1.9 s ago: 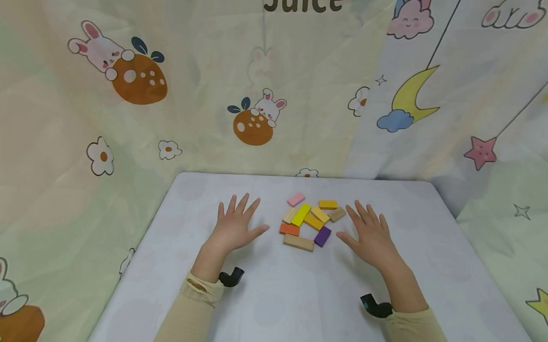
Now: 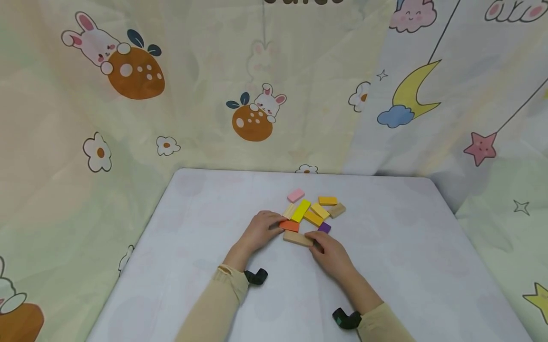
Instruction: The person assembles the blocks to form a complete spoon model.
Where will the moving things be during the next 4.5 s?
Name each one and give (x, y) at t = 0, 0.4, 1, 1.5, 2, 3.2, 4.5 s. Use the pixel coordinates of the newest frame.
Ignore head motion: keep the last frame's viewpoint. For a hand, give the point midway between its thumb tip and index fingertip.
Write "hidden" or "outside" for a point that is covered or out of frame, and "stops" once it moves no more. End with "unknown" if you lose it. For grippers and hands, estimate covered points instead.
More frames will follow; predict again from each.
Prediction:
orange block: (289, 226) (277, 225) (270, 225) stops
long natural wood block: (298, 238) (298, 238) (298, 239) (298, 240) (297, 242) (295, 242) (277, 244)
left hand: (287, 226) (274, 224) (266, 224) stops
right hand: (309, 243) (309, 243) (309, 245) (305, 249) (300, 254) (297, 244) (280, 246)

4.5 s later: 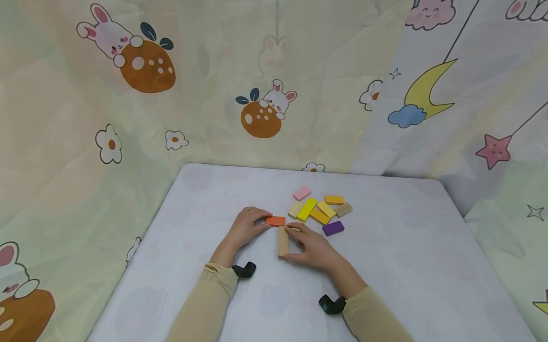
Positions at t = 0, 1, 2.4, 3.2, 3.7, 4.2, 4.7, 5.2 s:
right hand: (286, 243) (277, 244) (278, 240) (329, 225) (338, 226) (337, 227) (337, 227) (327, 227)

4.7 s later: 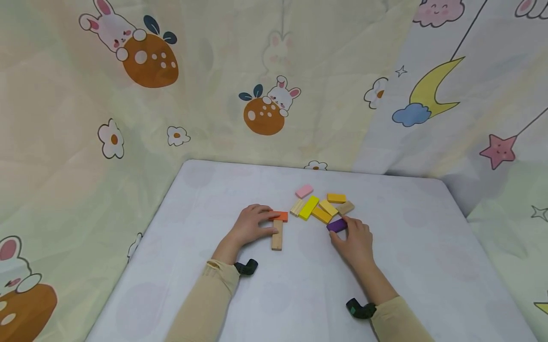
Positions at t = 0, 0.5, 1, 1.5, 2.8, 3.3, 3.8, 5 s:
purple block: (337, 225) (328, 224) (291, 245) (277, 256) (275, 259) (276, 255) stops
right hand: (340, 225) (330, 225) (292, 247) (278, 258) (277, 262) (278, 259) (280, 255) (328, 223)

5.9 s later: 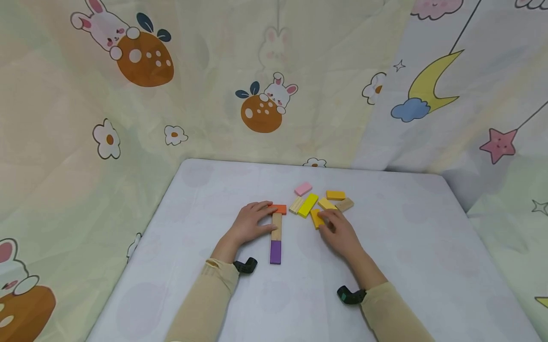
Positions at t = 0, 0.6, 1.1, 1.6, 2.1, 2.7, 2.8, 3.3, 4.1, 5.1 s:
golden yellow block: (318, 219) (317, 218) (317, 220) (314, 223) (287, 247) (275, 268) (273, 271) stops
right hand: (321, 221) (318, 220) (318, 222) (312, 226) (286, 251) (272, 274) stops

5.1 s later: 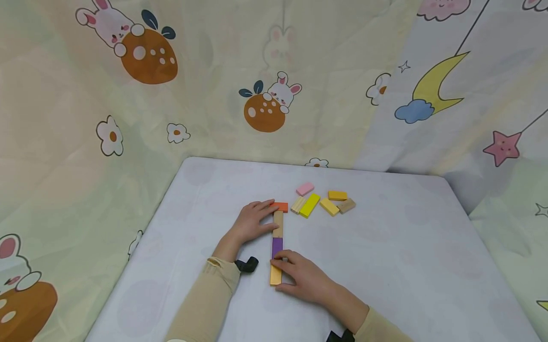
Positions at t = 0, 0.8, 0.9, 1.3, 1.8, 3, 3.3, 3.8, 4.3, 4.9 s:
pale wood block: (298, 204) (298, 204) (297, 204) (302, 222) (324, 224) (334, 211) (342, 206) stops
light yellow block: (330, 206) (330, 206) (330, 206) (330, 206) (330, 206) (330, 206) (327, 194) stops
right hand: (273, 277) (295, 224) (295, 223) (306, 235) (335, 225) (306, 220) (316, 207) (315, 199) stops

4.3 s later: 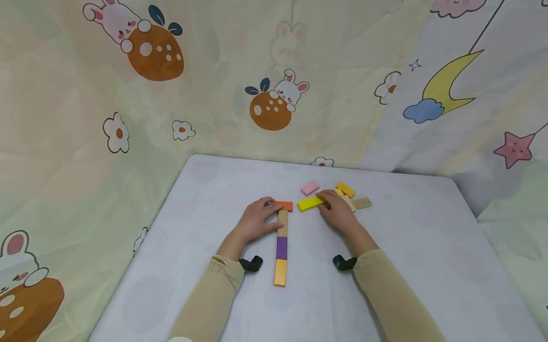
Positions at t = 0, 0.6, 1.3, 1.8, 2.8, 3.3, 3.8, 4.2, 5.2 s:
long bright yellow block: (312, 202) (313, 202) (301, 198) (288, 196) stops
right hand: (320, 200) (321, 202) (311, 198) (297, 197) (295, 199) (295, 199) (296, 199) (306, 193) (313, 188)

